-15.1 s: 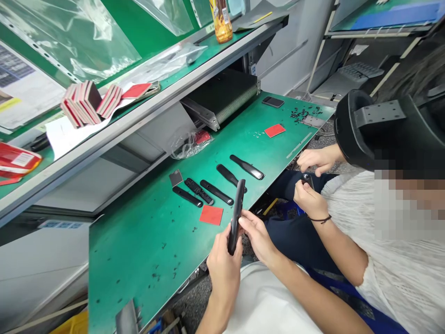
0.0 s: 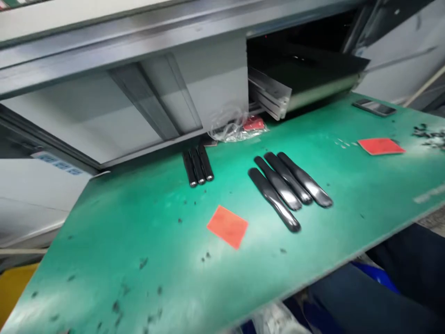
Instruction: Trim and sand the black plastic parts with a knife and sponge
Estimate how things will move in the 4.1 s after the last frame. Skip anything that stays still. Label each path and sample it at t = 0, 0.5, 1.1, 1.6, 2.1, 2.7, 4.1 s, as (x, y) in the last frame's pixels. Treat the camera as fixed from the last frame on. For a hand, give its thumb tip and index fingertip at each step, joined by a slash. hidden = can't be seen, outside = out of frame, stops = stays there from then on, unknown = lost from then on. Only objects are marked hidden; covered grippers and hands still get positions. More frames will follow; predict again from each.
red and grey sanding sponge: (227, 226) (227, 226) (227, 226) (224, 230) (276, 248) (260, 324) (261, 264)

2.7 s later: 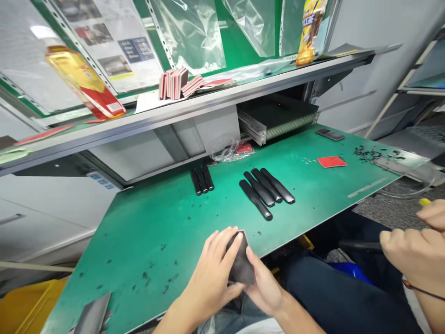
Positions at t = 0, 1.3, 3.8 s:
red and grey sanding sponge: (241, 260) (245, 237) (238, 240)
right hand: (246, 247)/(227, 243) (243, 237)/(248, 219) (237, 230)/(221, 225)

